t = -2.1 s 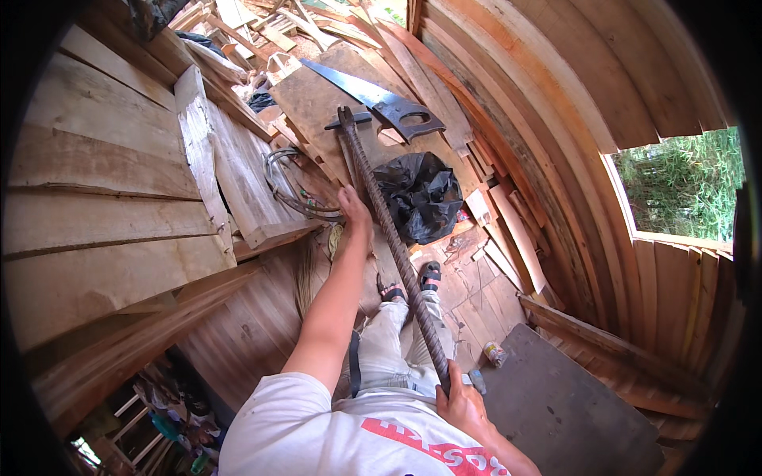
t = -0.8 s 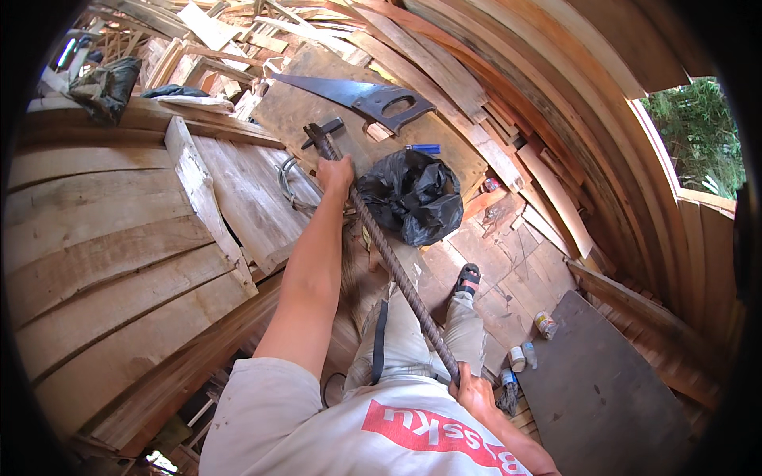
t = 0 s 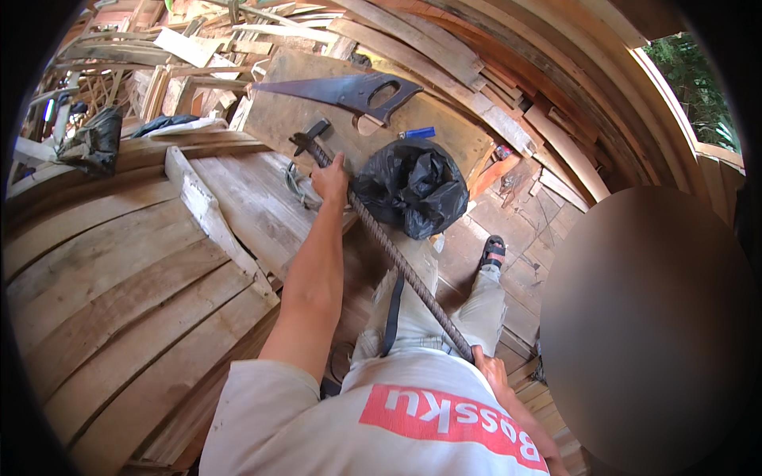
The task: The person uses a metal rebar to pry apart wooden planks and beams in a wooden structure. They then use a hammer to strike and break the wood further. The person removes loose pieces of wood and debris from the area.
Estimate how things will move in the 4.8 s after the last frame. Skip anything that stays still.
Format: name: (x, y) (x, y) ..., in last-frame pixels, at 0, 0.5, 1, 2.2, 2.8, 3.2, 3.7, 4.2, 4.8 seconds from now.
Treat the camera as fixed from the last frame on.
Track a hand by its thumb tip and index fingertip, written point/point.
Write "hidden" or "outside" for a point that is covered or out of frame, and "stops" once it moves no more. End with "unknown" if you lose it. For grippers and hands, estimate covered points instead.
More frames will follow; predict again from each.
ribbed steel rebar crowbar: (382, 239) (378, 236) (376, 236) (394, 216) (383, 232) (387, 232) (375, 241) (375, 234) (378, 232)
right hand: (471, 366)/(476, 356) (467, 360)/(475, 349) (469, 354)/(476, 345) (484, 338)/(493, 331) (482, 345)/(485, 339) (484, 344)/(487, 337) (477, 353)/(479, 350) (480, 352)/(481, 346) (480, 345)/(481, 332)

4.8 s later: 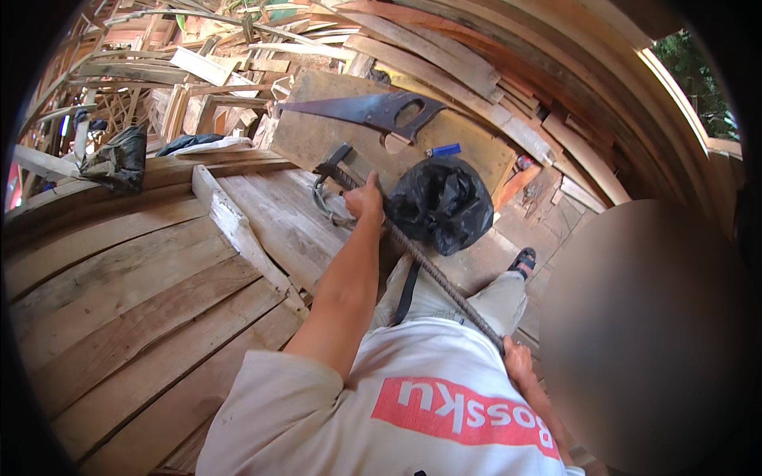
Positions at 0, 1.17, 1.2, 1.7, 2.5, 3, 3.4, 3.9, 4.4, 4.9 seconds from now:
ribbed steel rebar crowbar: (408, 246) (411, 224) (409, 223) (441, 203) (433, 221) (442, 197) (441, 227) (439, 254) (401, 218) (420, 197)
left hand: (375, 175)/(354, 195) (390, 177)/(383, 185) (389, 177)/(383, 185) (391, 178)/(391, 184) (393, 207)/(392, 204) (407, 263)/(409, 261) (451, 220)/(423, 209) (433, 236)/(433, 237) (426, 238)/(415, 234) (471, 237)/(456, 226)
right hand: (506, 354)/(508, 342) (571, 374)/(582, 365) (575, 370)/(587, 364) (610, 343)/(617, 345) (570, 335)/(582, 333) (594, 314)/(606, 314) (605, 328)/(612, 320) (624, 300)/(629, 288) (568, 296)/(575, 283) (550, 292)/(562, 287)

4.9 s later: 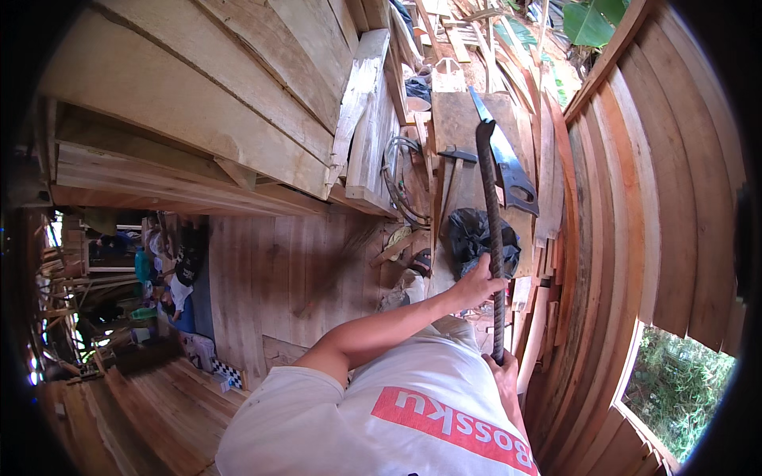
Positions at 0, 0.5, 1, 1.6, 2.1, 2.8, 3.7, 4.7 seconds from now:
ribbed steel rebar crowbar: (495, 233) (489, 248) (516, 226) (489, 181) (478, 185) (499, 204) stops
wooden-handled hammer: (454, 186) (454, 186) (454, 186) (454, 186) (454, 186) (450, 183) (382, 228) (371, 248)
thin broken wooden board: (467, 200) (467, 200) (467, 200) (467, 200) (467, 200) (467, 200) (442, 214) (538, 229)
left hand: (506, 280)/(499, 267) (485, 269)/(484, 263) (440, 217)/(436, 214) (438, 205)/(425, 194) (456, 211)/(435, 188) (446, 212)/(435, 207) (375, 248)/(371, 245) (360, 269)/(355, 264)
right hand: (485, 358)/(492, 363) (489, 357)/(493, 366) (523, 328)/(527, 335) (517, 254)/(521, 257) (497, 263)/(500, 257) (498, 267)/(504, 262) (436, 295)/(439, 298) (530, 287)/(529, 288)

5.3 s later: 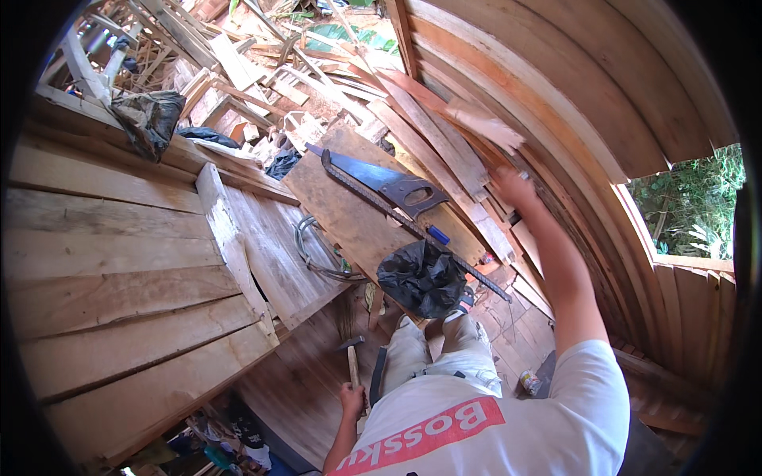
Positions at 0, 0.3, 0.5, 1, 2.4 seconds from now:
wooden-handled hammer: (354, 367) (368, 369) (370, 366) (369, 352) (415, 349)
thin broken wooden board: (483, 125) (483, 156) stops
left hand: (362, 385)/(356, 384) (376, 387)/(371, 386) (378, 384)/(374, 384) (390, 377)/(380, 373) outside
right hand: (501, 192)/(506, 177) (501, 292)/(504, 273) (523, 309)/(527, 293) (429, 381)/(421, 369) (421, 376)/(418, 368)

